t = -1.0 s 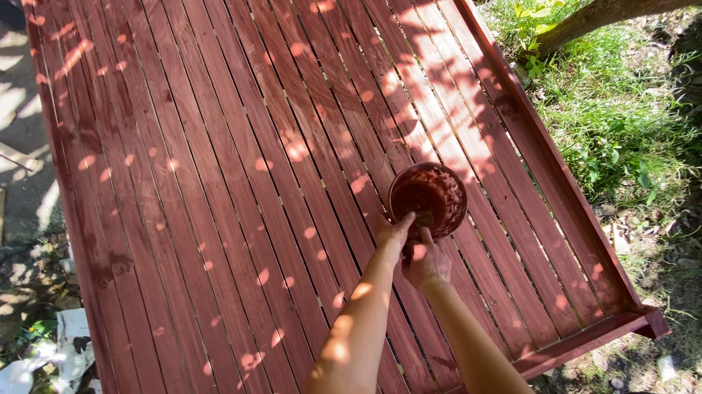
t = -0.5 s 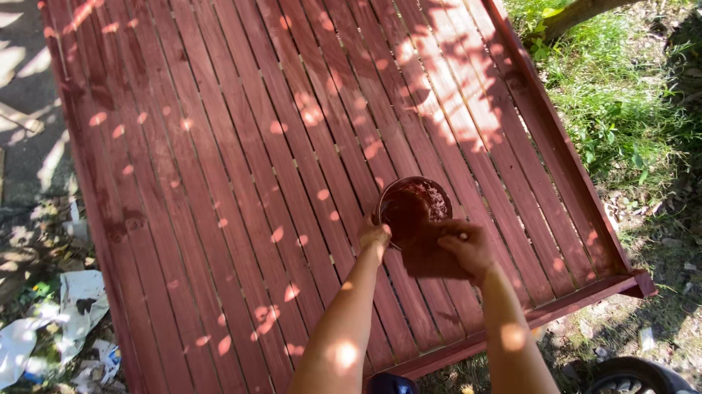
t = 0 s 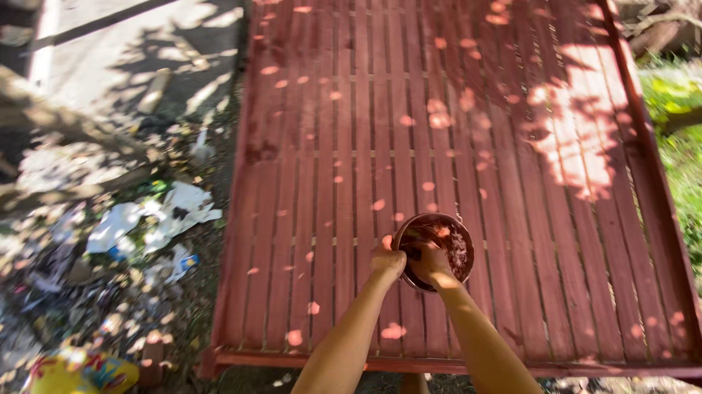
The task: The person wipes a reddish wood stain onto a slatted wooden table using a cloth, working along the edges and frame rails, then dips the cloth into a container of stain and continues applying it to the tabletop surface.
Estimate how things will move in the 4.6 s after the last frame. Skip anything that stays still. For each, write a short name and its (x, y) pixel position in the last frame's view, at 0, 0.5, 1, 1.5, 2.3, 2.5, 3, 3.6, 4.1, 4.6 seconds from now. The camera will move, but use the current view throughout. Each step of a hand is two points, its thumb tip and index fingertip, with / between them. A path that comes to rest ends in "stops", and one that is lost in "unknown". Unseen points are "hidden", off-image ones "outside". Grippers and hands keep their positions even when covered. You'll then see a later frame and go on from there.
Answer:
round container of red stain: (433, 251) (324, 254) (281, 264) (281, 267) (277, 278) (279, 281) (290, 279) (287, 276) (288, 259) (328, 167)
left hand: (397, 253)/(395, 236) (299, 271)/(285, 253) (250, 287)/(234, 269) (247, 263)/(250, 252) (261, 245)/(259, 251) (263, 246)/(266, 249) (296, 242)/(294, 240) (297, 245)/(293, 238) (302, 221)/(295, 222) (334, 139)/(326, 139)
right hand: (406, 256)/(408, 245) (334, 253)/(339, 220) (301, 250)/(306, 242) (303, 242)/(322, 249) (309, 266)/(314, 270) (313, 270)/(318, 272) (323, 269)/(328, 276) (320, 271)/(325, 278) (326, 258)/(330, 267) (357, 157)/(362, 166)

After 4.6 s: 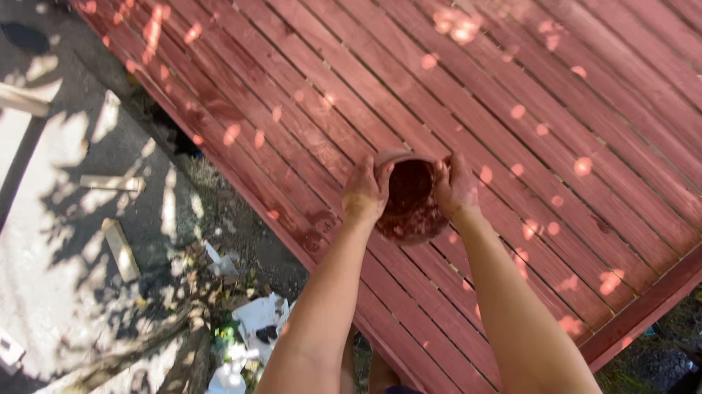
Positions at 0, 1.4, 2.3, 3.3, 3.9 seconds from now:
round container of red stain: (410, 198) (400, 185) (391, 189) (401, 176) (361, 121)
left hand: (392, 162)/(373, 167) (383, 137)/(369, 141) (408, 144)/(392, 141) (370, 117)/(354, 108) (211, 82)/(195, 64)
right hand: (438, 160)/(445, 163) (428, 141)/(436, 149) (437, 178)/(441, 187) (444, 161)/(447, 173) (350, 135)/(339, 128)

